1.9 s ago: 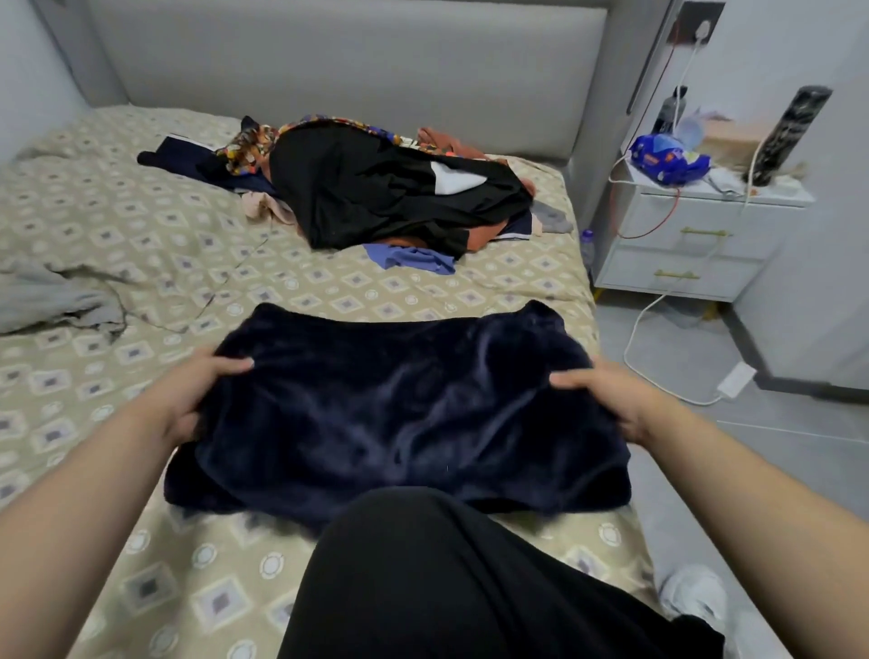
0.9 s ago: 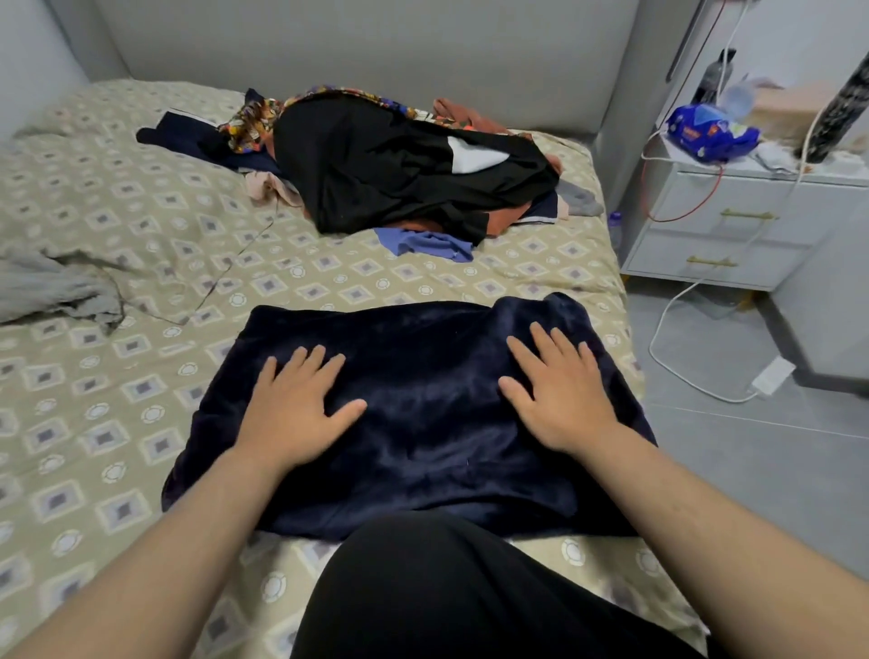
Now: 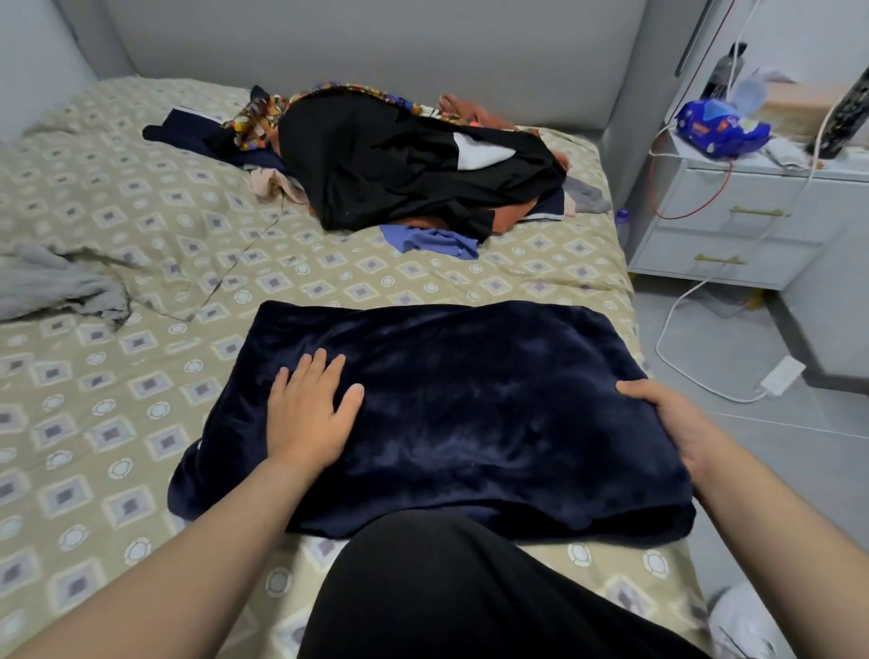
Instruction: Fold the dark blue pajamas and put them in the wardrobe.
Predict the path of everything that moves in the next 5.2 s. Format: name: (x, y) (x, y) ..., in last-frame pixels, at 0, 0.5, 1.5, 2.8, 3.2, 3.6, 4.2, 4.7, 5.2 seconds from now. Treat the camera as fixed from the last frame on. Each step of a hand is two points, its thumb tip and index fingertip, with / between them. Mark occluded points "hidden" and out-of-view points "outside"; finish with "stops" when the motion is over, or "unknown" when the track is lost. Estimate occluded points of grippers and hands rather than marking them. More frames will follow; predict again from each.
dark blue fleece pajamas: (434, 419) (464, 405) (389, 405) (394, 374) (445, 367) (430, 378) (439, 398) (447, 398) (434, 394)
left hand: (359, 383)/(340, 350) (481, 330)/(506, 355) (389, 385)/(381, 390) (371, 415)/(379, 409) (423, 397)/(382, 446) (440, 228)/(432, 268) (419, 302)/(407, 316) (404, 303)/(399, 323) (410, 305)/(393, 324)
right hand: (610, 390)/(588, 393) (565, 303)/(549, 270) (481, 412)/(465, 387) (494, 359)/(498, 356) (573, 349)/(552, 352) (493, 372)/(495, 396) (525, 365)/(498, 334) (583, 359)/(572, 364) (527, 402)/(498, 369)

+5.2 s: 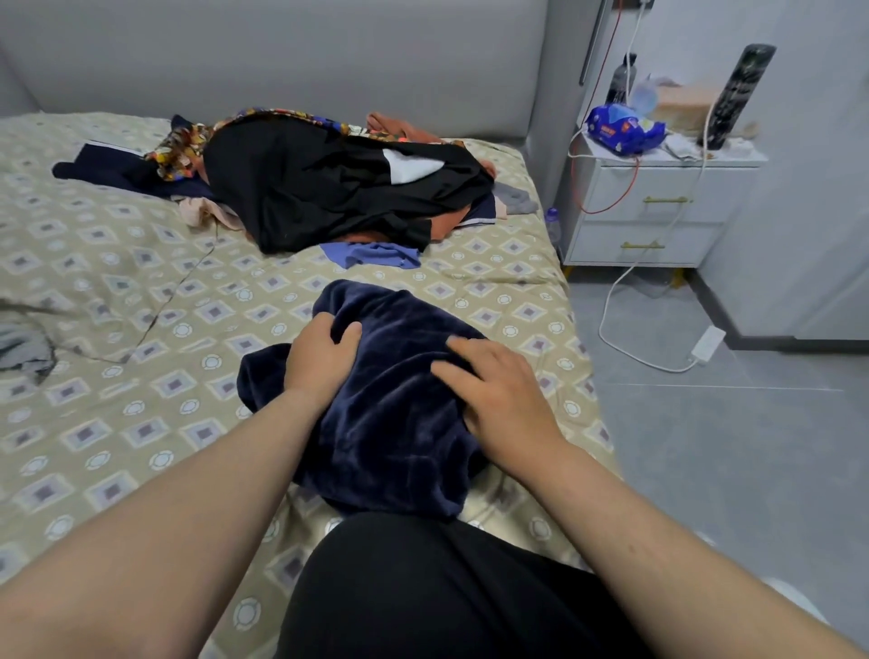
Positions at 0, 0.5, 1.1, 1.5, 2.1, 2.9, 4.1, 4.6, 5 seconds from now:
dark blue fleece pajamas: (387, 401) (400, 403) (403, 404) (456, 390) (655, 338) hidden outside hidden hidden
left hand: (354, 319)/(341, 339) (365, 324)/(348, 333) (321, 433)/(319, 457) unknown
right hand: (474, 395)/(444, 368) (514, 457)/(467, 445) (444, 385)/(461, 405) unknown

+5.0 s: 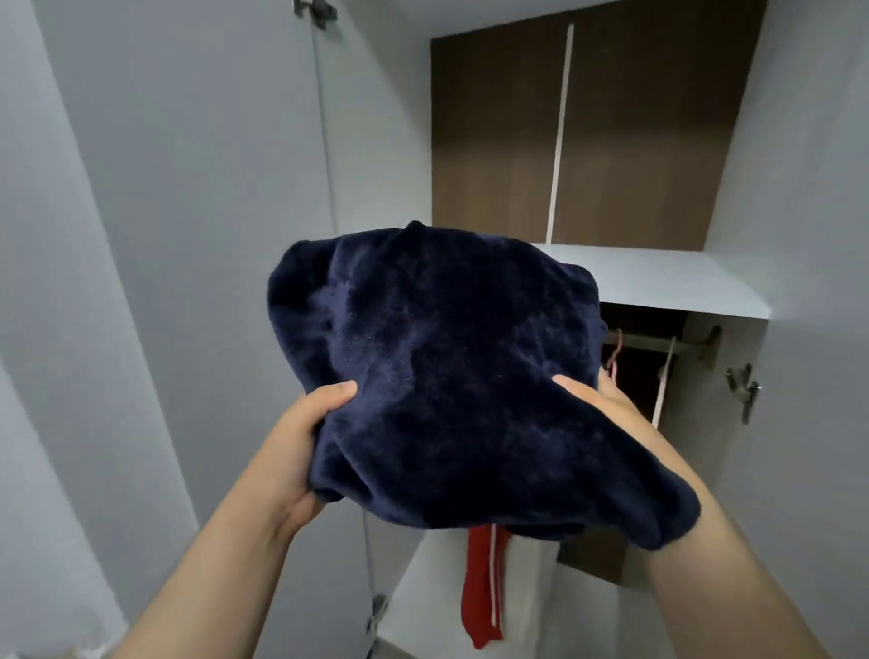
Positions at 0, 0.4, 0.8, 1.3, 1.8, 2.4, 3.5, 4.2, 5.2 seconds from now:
dark blue fleece pajamas: (455, 378) (529, 234) (584, 226) (583, 248) (579, 251) (622, 249) (641, 237) (640, 234) (652, 233)
left hand: (372, 388)/(387, 390) (455, 235)/(447, 251) (517, 196)/(521, 202) (524, 183)/(515, 178) (567, 229)/(558, 216) (624, 230)/(600, 220) (643, 223)/(618, 217) (630, 242)/(608, 223) (521, 254)/(520, 238)
right hand: (541, 380)/(555, 339) (579, 248)/(618, 182) (660, 197)/(645, 199) (644, 121)/(638, 158) (577, 226)/(626, 215) (656, 237)/(691, 234) (673, 235)/(705, 221) (672, 249)/(709, 232) (594, 254)/(601, 237)

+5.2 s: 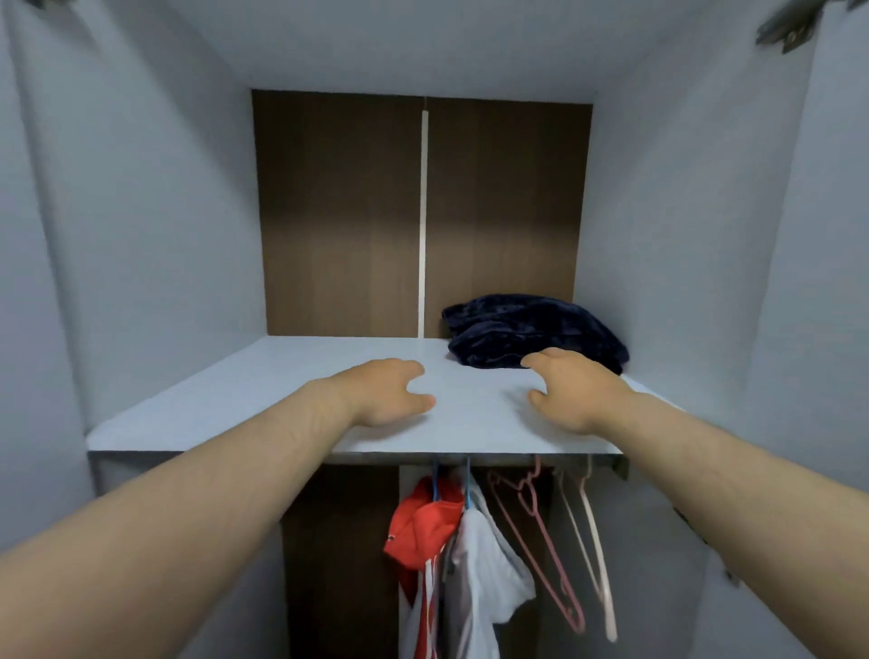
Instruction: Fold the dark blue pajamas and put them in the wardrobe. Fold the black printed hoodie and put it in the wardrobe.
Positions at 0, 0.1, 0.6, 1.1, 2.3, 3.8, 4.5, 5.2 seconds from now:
left hand: (434, 394)/(421, 362) (415, 404)/(401, 367) outside/(124, 649) unknown
right hand: (529, 389)/(525, 360) (526, 397)/(520, 366) (377, 623)/(339, 534) unknown

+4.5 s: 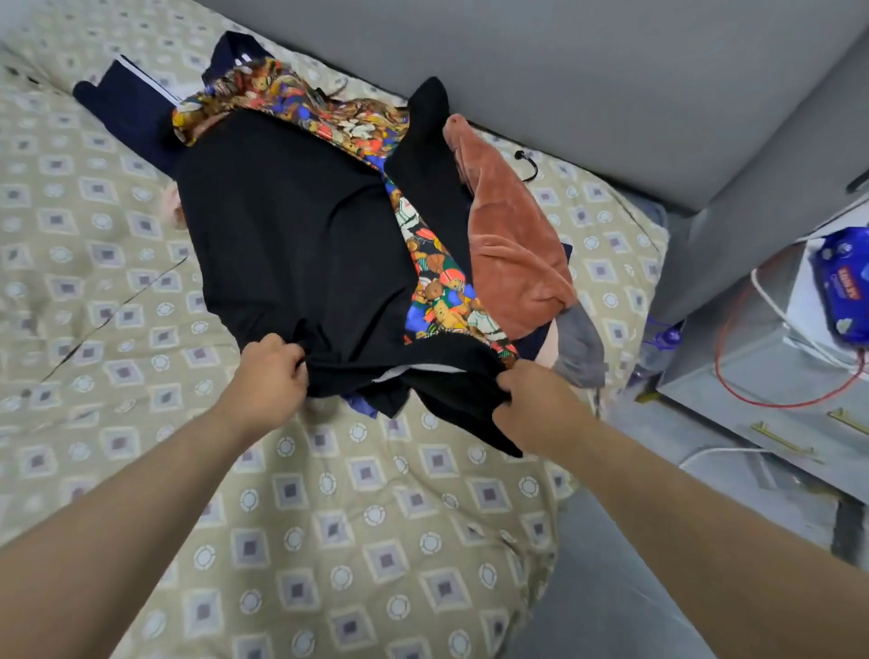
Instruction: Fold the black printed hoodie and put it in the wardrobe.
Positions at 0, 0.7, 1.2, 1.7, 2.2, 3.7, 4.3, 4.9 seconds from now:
black sweatshirt with bear print: (333, 258) (358, 378) (246, 466) (76, 621) (97, 648) (209, 509) (247, 554) (326, 517)
left hand: (294, 362)/(293, 383) (369, 511)/(330, 540) (288, 547)/(248, 562) (9, 643)/outside outside (454, 556)/(466, 538) (373, 624)/(380, 646) (378, 352)/(380, 310)
right hand: (515, 405)/(523, 406) (518, 592)/(515, 587) outside outside outside (431, 612)/(444, 593) (578, 622)/(572, 611) (540, 617)/(524, 591)

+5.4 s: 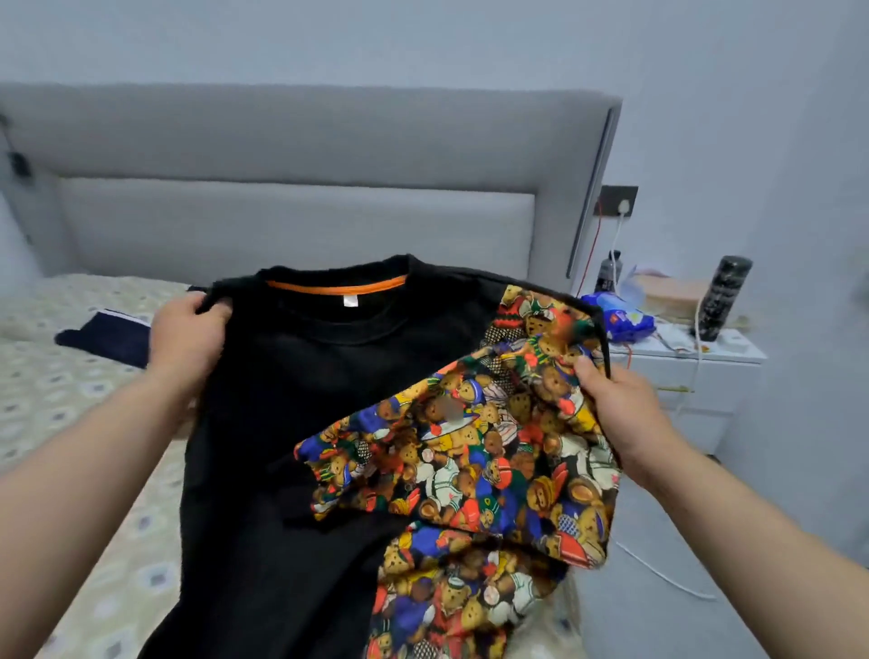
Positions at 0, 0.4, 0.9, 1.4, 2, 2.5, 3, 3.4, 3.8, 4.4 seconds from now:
black sweatshirt with bear print: (373, 469) (178, 464) hidden (161, 567) (351, 537) (343, 511) (309, 570) outside outside outside
left hand: (229, 303)/(226, 325) outside unknown
right hand: (576, 353)/(558, 371) outside/(663, 45) unknown

